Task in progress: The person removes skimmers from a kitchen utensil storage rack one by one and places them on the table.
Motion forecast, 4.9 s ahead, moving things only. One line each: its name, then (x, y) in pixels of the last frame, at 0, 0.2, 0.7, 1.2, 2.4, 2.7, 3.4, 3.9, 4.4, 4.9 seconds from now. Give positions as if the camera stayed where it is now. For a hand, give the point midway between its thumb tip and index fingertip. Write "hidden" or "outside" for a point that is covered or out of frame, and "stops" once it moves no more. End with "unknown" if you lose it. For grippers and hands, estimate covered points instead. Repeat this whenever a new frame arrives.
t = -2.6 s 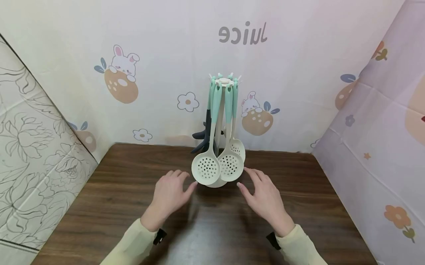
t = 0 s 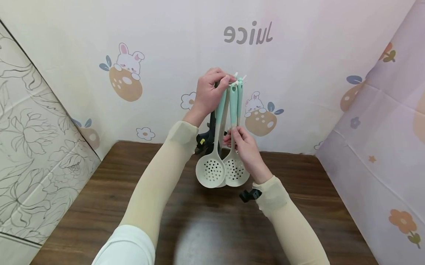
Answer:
cream skimmer with mint handle: (234, 143) (233, 142) (230, 146) (227, 145) (231, 147) (235, 147) (233, 151) (231, 151) (233, 148) (237, 148)
right hand: (237, 131) (236, 131) (231, 132) (228, 132) (233, 134) (237, 135) (235, 135) (234, 135) (235, 132) (241, 134)

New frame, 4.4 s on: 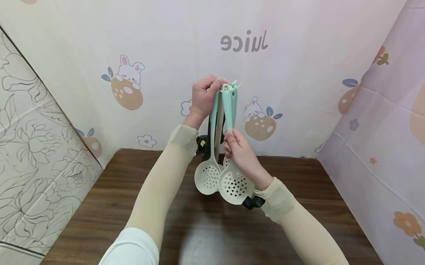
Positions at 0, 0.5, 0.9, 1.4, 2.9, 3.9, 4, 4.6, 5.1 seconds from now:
cream skimmer with mint handle: (231, 152) (235, 152) (240, 157) (247, 165) (259, 182) (256, 198) (256, 200) (254, 206) (253, 207)
right hand: (233, 137) (239, 138) (242, 142) (249, 150) (264, 164) (258, 180) (257, 181) (254, 189) (252, 192)

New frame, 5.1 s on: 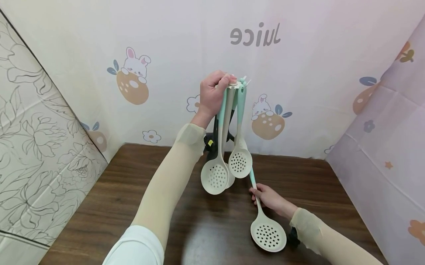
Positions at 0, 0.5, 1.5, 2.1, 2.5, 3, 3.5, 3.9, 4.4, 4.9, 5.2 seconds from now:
right hand: (258, 192) (260, 195) (258, 195) (258, 194) (258, 195) (258, 195) (258, 195) (259, 195) (262, 190) (263, 158) (254, 143)

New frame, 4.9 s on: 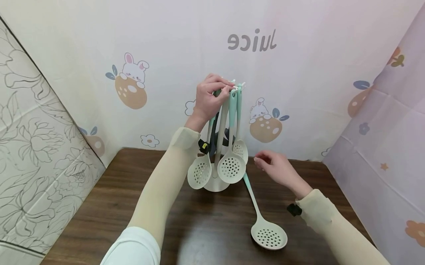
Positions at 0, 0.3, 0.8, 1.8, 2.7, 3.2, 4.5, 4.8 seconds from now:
cream skimmer with mint handle: (231, 143) (231, 143) (231, 143) (232, 142) (231, 148) (228, 151) stops
right hand: (260, 160) (252, 146) (242, 137) (234, 132) (232, 137) stops

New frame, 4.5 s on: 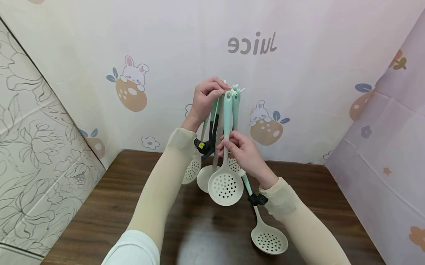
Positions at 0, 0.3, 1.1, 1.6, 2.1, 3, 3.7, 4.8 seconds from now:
cream skimmer with mint handle: (226, 155) (227, 156) (236, 160) (241, 162) (246, 166) (257, 179) (269, 188) (292, 201)
right hand: (227, 141) (230, 140) (239, 145) (243, 146) (248, 149) (258, 161) (268, 169) (291, 182)

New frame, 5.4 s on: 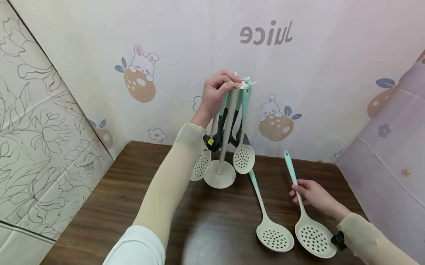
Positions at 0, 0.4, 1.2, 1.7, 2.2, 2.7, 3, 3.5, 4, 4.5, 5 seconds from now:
cream skimmer with mint handle: (301, 207) (294, 210) (290, 214) stops
right hand: (300, 189) (293, 194) (289, 198) stops

